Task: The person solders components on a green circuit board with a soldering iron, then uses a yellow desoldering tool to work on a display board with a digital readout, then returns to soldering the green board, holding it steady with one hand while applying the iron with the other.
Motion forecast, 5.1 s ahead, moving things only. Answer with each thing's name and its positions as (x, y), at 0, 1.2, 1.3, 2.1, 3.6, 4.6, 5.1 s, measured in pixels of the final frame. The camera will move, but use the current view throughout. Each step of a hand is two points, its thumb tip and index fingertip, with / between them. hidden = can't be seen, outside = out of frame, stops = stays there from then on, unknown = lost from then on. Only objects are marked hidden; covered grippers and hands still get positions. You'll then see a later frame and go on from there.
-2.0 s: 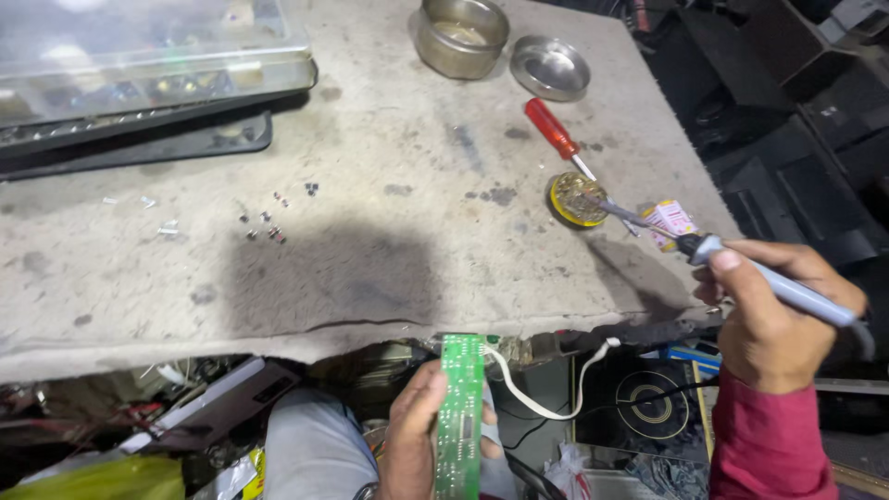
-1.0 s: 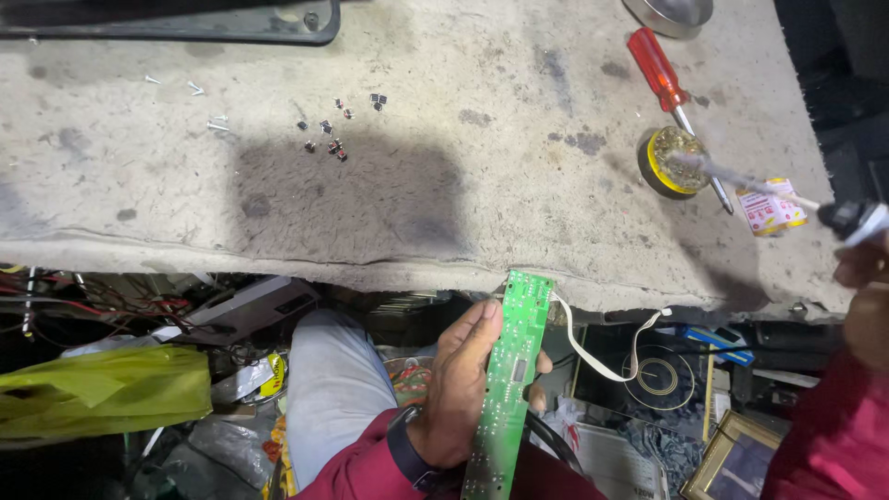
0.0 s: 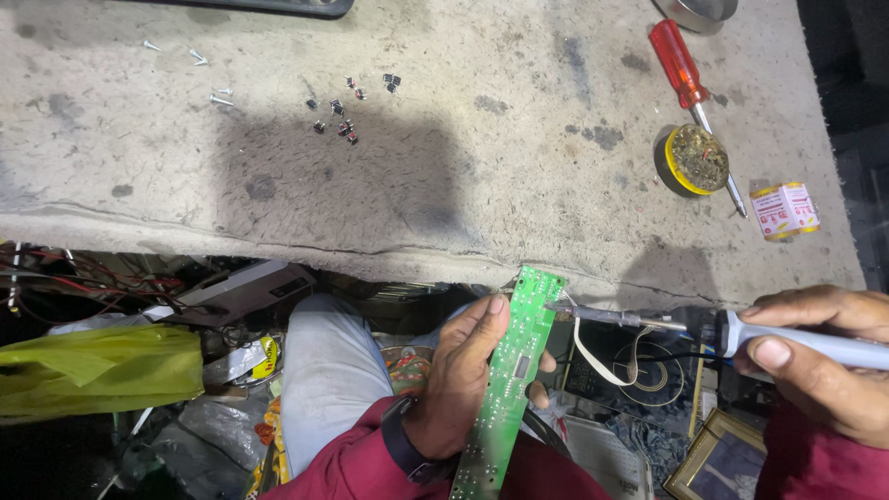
long green and tan circuit board with display and ribbon cable: (508, 385) (508, 383) (507, 383) (507, 380) (507, 377) (501, 379) (464, 362)
soldering iron with grey-blue handle: (729, 335) (720, 333) (722, 331) (715, 339) (699, 326) (775, 345) outside
left hand: (495, 299)/(539, 319) (499, 301)/(540, 318) (498, 300)/(541, 314) (505, 304)/(543, 314) (513, 300)/(539, 308) (285, 319)/(273, 341) (468, 364)/(511, 370)
right hand: (766, 343)/(756, 321) (752, 341)/(743, 317) (761, 341)/(755, 317) (758, 350)/(749, 326) (747, 335)/(738, 313) (840, 374)/(826, 352) outside

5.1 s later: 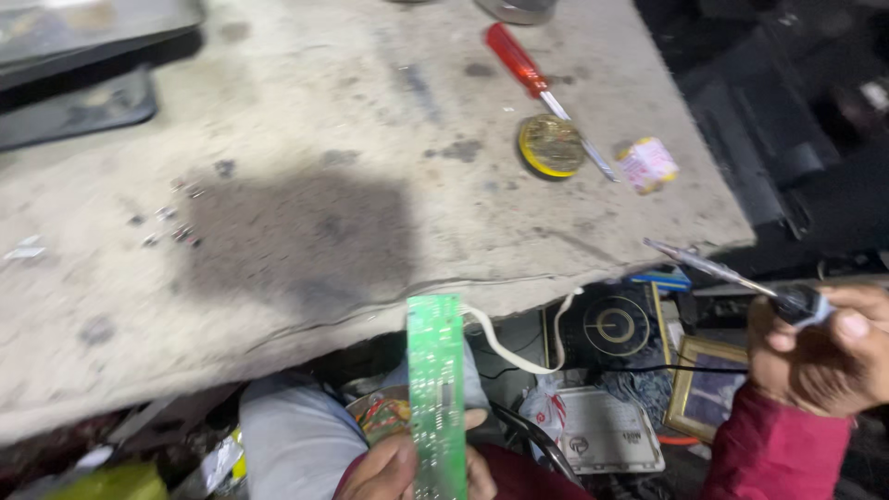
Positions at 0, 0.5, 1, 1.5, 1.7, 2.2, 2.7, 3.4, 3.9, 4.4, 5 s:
long green and tan circuit board with display and ribbon cable: (438, 403) (184, 278) (364, 163) (289, 169) stops
soldering iron with grey-blue handle: (799, 304) (796, 351) (661, 260) stops
stained grey table mat: (320, 174) (320, 174) (320, 174) (320, 174) (320, 174) (320, 174) (293, 135) (274, 106) (258, 91) (247, 80) (261, 80)
left hand: (434, 414)/(481, 399) (345, 339)/(357, 289) (362, 228)/(311, 153) (154, 228)/(110, 216) outside (256, 291)/(161, 205) (153, 256)/(110, 278) (135, 148)/(62, 203) (125, 132)/(57, 202) (141, 123)/(89, 161) (149, 130)/(104, 158)
right hand: (847, 330)/(826, 330) (798, 356)/(793, 356) (635, 286)/(618, 281) (581, 293)/(594, 287) (588, 264)/(599, 261) (479, 235)/(473, 203) (474, 337)/(477, 319) (392, 359)/(395, 348) (452, 298)/(453, 288) (364, 240)/(369, 229) (340, 213)/(345, 202)

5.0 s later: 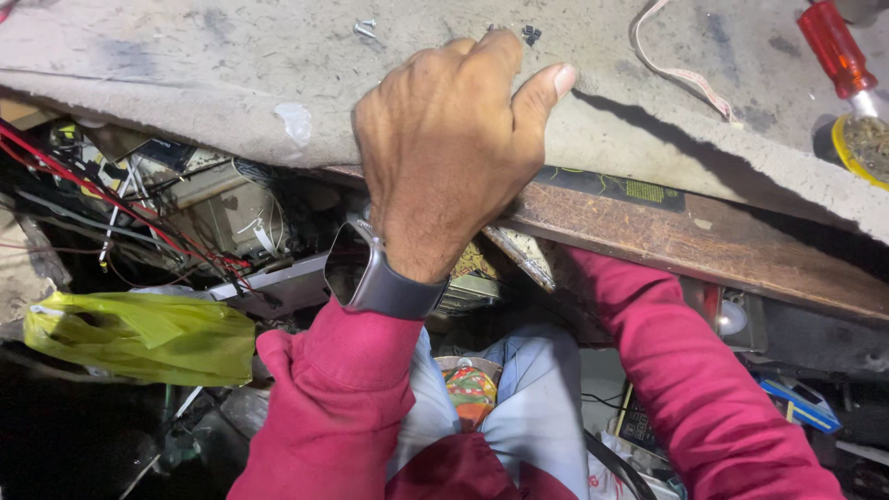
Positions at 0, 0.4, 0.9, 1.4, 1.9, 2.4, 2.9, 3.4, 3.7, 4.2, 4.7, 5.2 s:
long green and tan circuit board with display and ribbon cable: (815, 143) (815, 143) (815, 143) (815, 143) (815, 143) (815, 143) (815, 143) (815, 143) (651, 95) (644, 88) (664, 83) (673, 85)
yellow toothbrush: hidden hidden hidden hidden hidden (604, 337) (651, 386) (661, 130) (612, 125) (627, 136) (639, 142) (727, 158)
stained grey table mat: (583, 62) (597, 66) (564, 27) stops
left hand: (569, 72)/(503, 84) (580, 76)/(511, 80) (555, 288)/(559, 282) (541, 239)/(526, 194) (535, 215)/(520, 201) (527, 217)/(526, 205) (511, 266)/(531, 211) (530, 62)/(572, 22) (518, 68)/(533, 63) (525, 79)/(535, 65) (512, 95)/(527, 74) (552, 100)/(560, 88)
right hand: (542, 207)/(548, 198) (544, 206)/(550, 196) (514, 180)/(522, 170) (519, 180)/(526, 172) (555, 184)/(563, 172) (637, 368)/(618, 358) (675, 403)/(655, 378) (711, 155)/(705, 116) (692, 146)/(645, 115) (685, 172)/(621, 127) (711, 181)/(647, 139) (797, 210)/(730, 152)

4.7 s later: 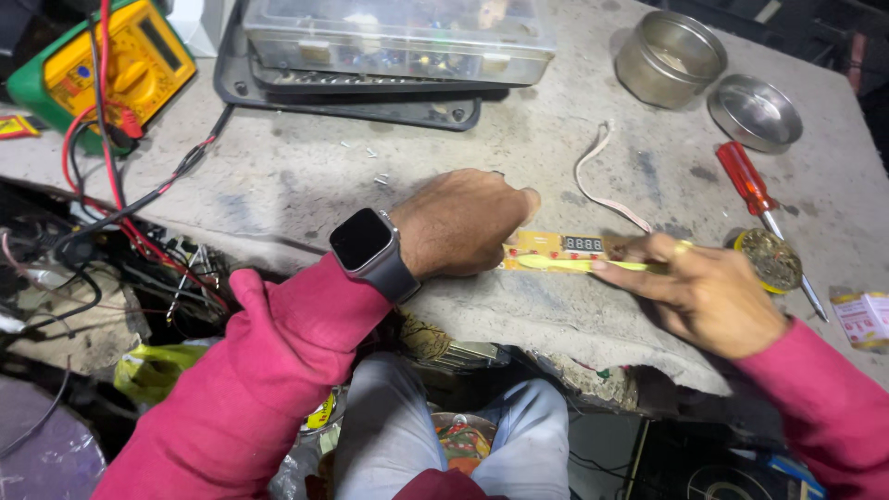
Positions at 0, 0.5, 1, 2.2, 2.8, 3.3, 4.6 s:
yellow toothbrush: (589, 265) (663, 277) (673, 277) (740, 299) (656, 277) (718, 295) (673, 258)
left hand: (491, 234)/(502, 219) (520, 238)/(525, 231) (520, 267)/(525, 239) (545, 274)/(541, 257) (551, 276)/(563, 238) (549, 274)/(565, 237) (552, 266)/(562, 196)
right hand: (647, 297)/(591, 267) (720, 321)/(661, 275) (742, 321)/(690, 279) (800, 354)/(730, 294) (698, 326)/(655, 279) (798, 354)/(730, 289) (705, 295)/(682, 272)

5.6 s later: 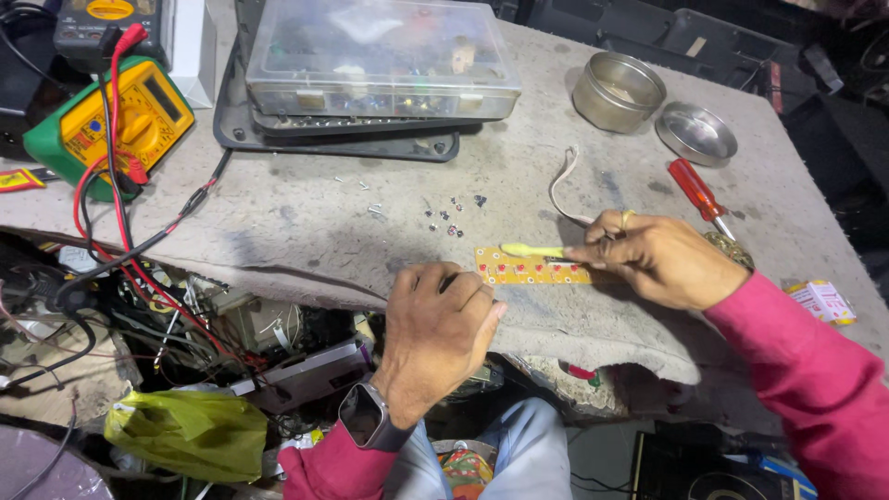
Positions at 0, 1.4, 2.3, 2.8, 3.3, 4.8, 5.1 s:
long green and tan circuit board with display and ribbon cable: (558, 265) (561, 270) (561, 276) (558, 278) (560, 283) (548, 270) (556, 279)
yellow toothbrush: (565, 253) (511, 292) (548, 304) (566, 294) (574, 309) (668, 264) (669, 284)
left hand: (503, 313)/(490, 298) (496, 359)/(493, 292) (512, 361)/(487, 293) (512, 361)/(482, 297) (512, 363)/(483, 300) (525, 288)/(500, 256) (529, 295)/(516, 269)
right hand: (622, 268)/(569, 259) (536, 356)/(521, 291) (576, 384)/(560, 314) (598, 372)/(576, 300) (608, 376)/(582, 308) (682, 286)/(670, 253) (686, 307)/(672, 271)

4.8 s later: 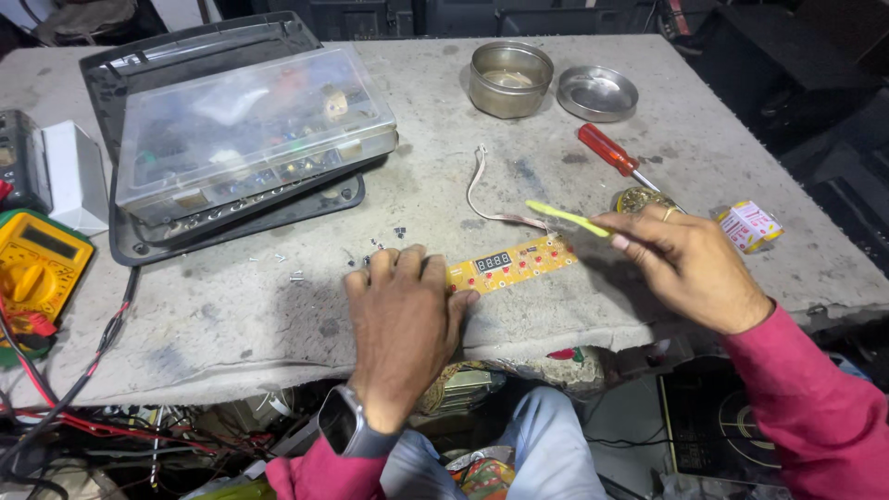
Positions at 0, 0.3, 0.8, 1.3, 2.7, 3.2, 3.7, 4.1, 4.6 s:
long green and tan circuit board with display and ribbon cable: (492, 269) (505, 275) (502, 271) (497, 271) (468, 217) (502, 250) (488, 260) (516, 264) (509, 280)
yellow toothbrush: (597, 231) (611, 246) (570, 246) (575, 277) (617, 192) (657, 229) (724, 164) (666, 161) (656, 171)
left hand: (470, 298)/(437, 275) (477, 302)/(457, 282) (476, 304)/(466, 279) (472, 306)/(459, 275) (439, 289)/(445, 257) (455, 304)/(464, 281) (438, 300)/(437, 273) (483, 278)/(475, 260) (531, 307)/(488, 284)
right hand: (616, 248)/(596, 220) (629, 265)/(606, 234) (595, 264)/(569, 238) (607, 331)/(559, 282) (624, 258)/(623, 236) (661, 266)/(664, 245) (731, 202)/(729, 186) (674, 151)/(685, 130) (413, 220)/(405, 211)

